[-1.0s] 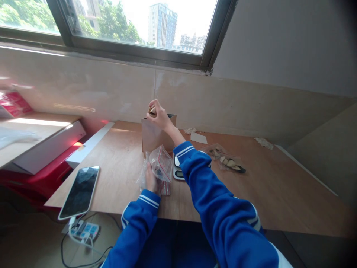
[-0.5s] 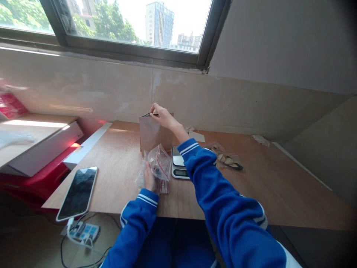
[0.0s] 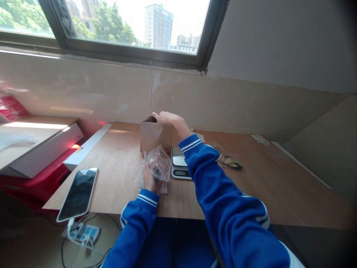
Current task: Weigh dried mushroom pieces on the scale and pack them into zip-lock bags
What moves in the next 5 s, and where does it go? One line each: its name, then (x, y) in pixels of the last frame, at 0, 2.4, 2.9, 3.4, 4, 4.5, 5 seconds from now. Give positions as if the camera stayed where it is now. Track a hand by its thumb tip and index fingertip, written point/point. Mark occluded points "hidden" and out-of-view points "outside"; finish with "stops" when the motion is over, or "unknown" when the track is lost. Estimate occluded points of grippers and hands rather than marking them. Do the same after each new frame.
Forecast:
clear zip-lock bag with red seal: (159, 163) (158, 165) (164, 168) (157, 170) (155, 173) hidden hidden
clear zip-lock bag with red seal: (229, 162) (229, 162) (229, 162) (229, 162) (232, 163) (201, 172) (189, 172)
handful of pale dried mushroom slices: (227, 160) (227, 160) (227, 160) (227, 160) (213, 167) (196, 175) (191, 177)
right hand: (151, 114)/(156, 121) (155, 113)/(155, 118) (166, 149)/(166, 153) (203, 154)/(201, 153) (229, 163)/(227, 161) (213, 163)/(213, 158) (185, 174)/(185, 167)

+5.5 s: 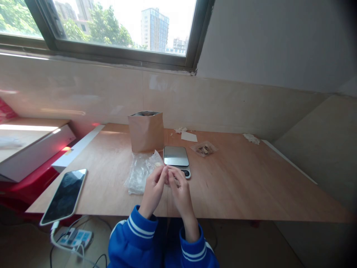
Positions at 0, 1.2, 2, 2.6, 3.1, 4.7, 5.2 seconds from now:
clear zip-lock bag with red seal: (162, 168) (176, 174) (165, 171) (157, 165) (152, 165) (143, 168) (143, 168)
handful of pale dried mushroom slices: hidden (175, 178) (159, 174) (154, 173) (153, 163) (138, 102) (141, 99)
left hand: (168, 169)/(171, 176) (162, 174)/(158, 184) (154, 163)/(164, 163) (151, 161)/(156, 161) (145, 159)/(153, 160) (138, 163)/(144, 163) (138, 162)/(145, 163)
right hand: (170, 173)/(164, 171) (192, 172)/(193, 173) (184, 174)/(183, 175) (151, 157)/(148, 157) (150, 162)/(150, 156) (135, 102)/(135, 99) (138, 97)/(139, 97)

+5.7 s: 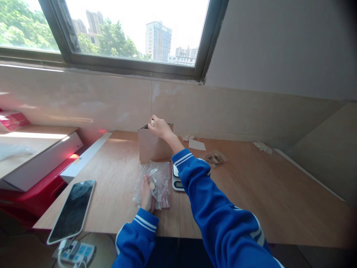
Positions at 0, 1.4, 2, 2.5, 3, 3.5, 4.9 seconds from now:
clear zip-lock bag with red seal: (155, 181) (160, 173) (162, 174) (155, 174) (155, 173) (156, 174) (155, 183)
dark dried mushroom piece: hidden hidden hidden (159, 151) (156, 123) hidden hidden
left hand: (148, 174)/(153, 177) (154, 176)/(153, 169) (158, 178)/(158, 173) (147, 176)/(148, 174) (149, 175)/(150, 174) (150, 176)/(151, 175) (160, 180)/(160, 169)
right hand: (150, 125)/(150, 124) (163, 176)/(159, 172) (159, 181)/(160, 176) (162, 150)/(161, 145) (154, 121)/(151, 124) (171, 140)/(170, 144) (211, 165)/(213, 159)

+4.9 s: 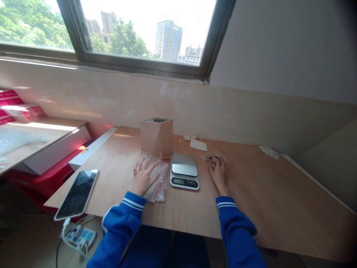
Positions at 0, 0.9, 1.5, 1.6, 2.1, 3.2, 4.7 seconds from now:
clear zip-lock bag with red seal: (215, 159) (196, 188) (170, 174) (168, 174) (166, 177) (162, 174) (153, 168)
left hand: (158, 175)/(159, 164) (181, 187)/(185, 194) (176, 182)/(175, 186) (173, 179)/(174, 185) (175, 182)/(175, 190) (155, 167)/(160, 167) (147, 164)/(153, 165)
right hand: (210, 166)/(213, 159) (213, 170)/(211, 173) (177, 181)/(174, 177) (175, 182)/(172, 176) (177, 183)/(171, 182) (177, 178)/(172, 175) (159, 121)/(154, 119)

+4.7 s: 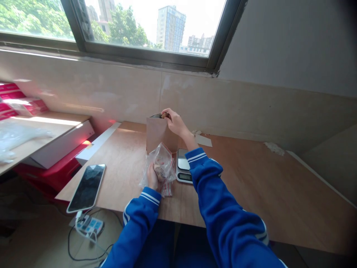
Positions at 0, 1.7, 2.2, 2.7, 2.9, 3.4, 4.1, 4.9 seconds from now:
tan dried mushroom pieces: hidden (163, 171) (166, 172) (172, 155) (180, 126) (168, 115) hidden hidden
right hand: (167, 116)/(162, 114) (163, 180)/(168, 179) (167, 180)/(170, 180) (169, 156)/(170, 158) (178, 129)/(177, 127) (172, 117)/(166, 116) (175, 118)/(170, 115) (161, 113)/(160, 113)

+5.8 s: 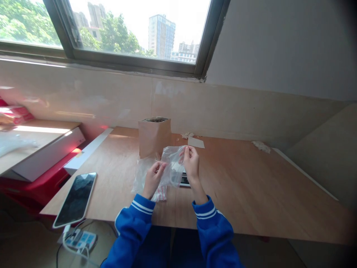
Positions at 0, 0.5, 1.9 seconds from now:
clear zip-lock bag with red seal: (172, 164) (162, 184) (151, 180)
left hand: (166, 165)/(168, 168) (162, 160)/(158, 164) (164, 173)/(164, 165)
right hand: (188, 145)/(184, 149) (175, 160)/(172, 165) (220, 181)/(214, 180)

